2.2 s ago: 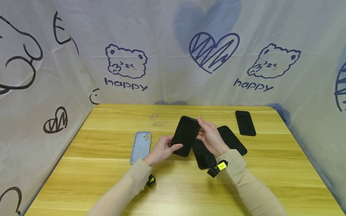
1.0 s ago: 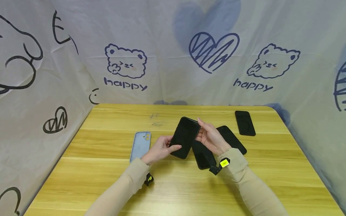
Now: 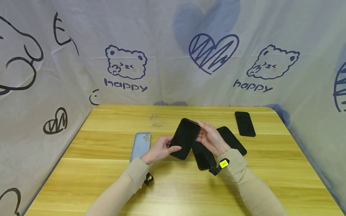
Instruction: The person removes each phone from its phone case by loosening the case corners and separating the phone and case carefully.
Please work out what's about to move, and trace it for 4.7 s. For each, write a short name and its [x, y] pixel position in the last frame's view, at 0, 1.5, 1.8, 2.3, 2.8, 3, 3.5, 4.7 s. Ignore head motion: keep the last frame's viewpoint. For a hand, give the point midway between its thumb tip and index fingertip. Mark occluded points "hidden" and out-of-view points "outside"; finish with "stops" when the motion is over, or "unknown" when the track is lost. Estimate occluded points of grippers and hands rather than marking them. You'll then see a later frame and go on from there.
black phone with silver edge: [184, 139] [187, 140] [187, 141] [188, 138] [188, 139] [188, 139] [178, 123] [177, 123]
black phone case with camera cutout: [184, 139] [187, 140] [187, 141] [188, 138] [188, 139] [188, 139] [178, 123] [177, 123]
left hand: [181, 143] [183, 145] [183, 146] [183, 139] [185, 143] [184, 142] [179, 128] [178, 123]

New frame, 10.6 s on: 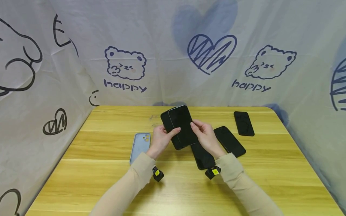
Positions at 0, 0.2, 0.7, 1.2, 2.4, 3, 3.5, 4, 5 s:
black phone with silver edge: [183, 125] [182, 126] [182, 127] [188, 126] [207, 113] [206, 120] stops
black phone case with camera cutout: [169, 126] [168, 125] [170, 127] [176, 137] [172, 150] [172, 153] [170, 154] [168, 152] [167, 152]
left hand: [178, 126] [178, 126] [177, 128] [174, 130] [169, 141] [168, 147] [166, 149] [164, 147] [161, 146]
right hand: [187, 123] [185, 124] [184, 128] [190, 127] [209, 111] [207, 117] [206, 118] stops

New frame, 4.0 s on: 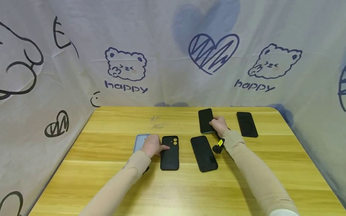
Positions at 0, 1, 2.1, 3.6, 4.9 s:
left hand: [165, 149] [162, 147] [165, 133] [201, 140] [198, 145]
right hand: [209, 119] [206, 120] [212, 114] [223, 126] [222, 128]

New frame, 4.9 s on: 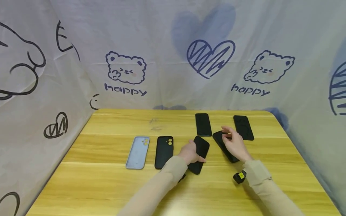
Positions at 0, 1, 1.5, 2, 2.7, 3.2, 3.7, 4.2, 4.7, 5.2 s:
blue-edged phone in black case: [198, 155] [197, 149] [193, 144] [192, 143] [189, 138] [190, 138] [190, 138] [189, 139] [189, 140] [195, 140]
left hand: [196, 147] [193, 143] [188, 140] [189, 143] [187, 141] [189, 141] [189, 142] [187, 141] [186, 141] [190, 143]
right hand: [219, 130] [205, 128] [201, 127] [200, 127] [195, 124] [200, 127] [200, 127] [198, 124] stops

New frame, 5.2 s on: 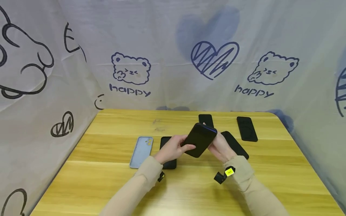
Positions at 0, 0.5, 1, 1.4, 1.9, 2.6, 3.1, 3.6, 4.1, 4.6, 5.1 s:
blue-edged phone in black case: [199, 140] [194, 136] [193, 140] [195, 140] [196, 140] [195, 141] [182, 125] [182, 124] [184, 126] stops
left hand: [194, 143] [190, 140] [190, 143] [190, 145] [191, 143] [191, 140] [183, 128] [184, 126] [182, 124] stops
right hand: [201, 124] [204, 124] [202, 125] [202, 124] [205, 124] [202, 122] [201, 125] [195, 129] [197, 128] [200, 128] [200, 129]

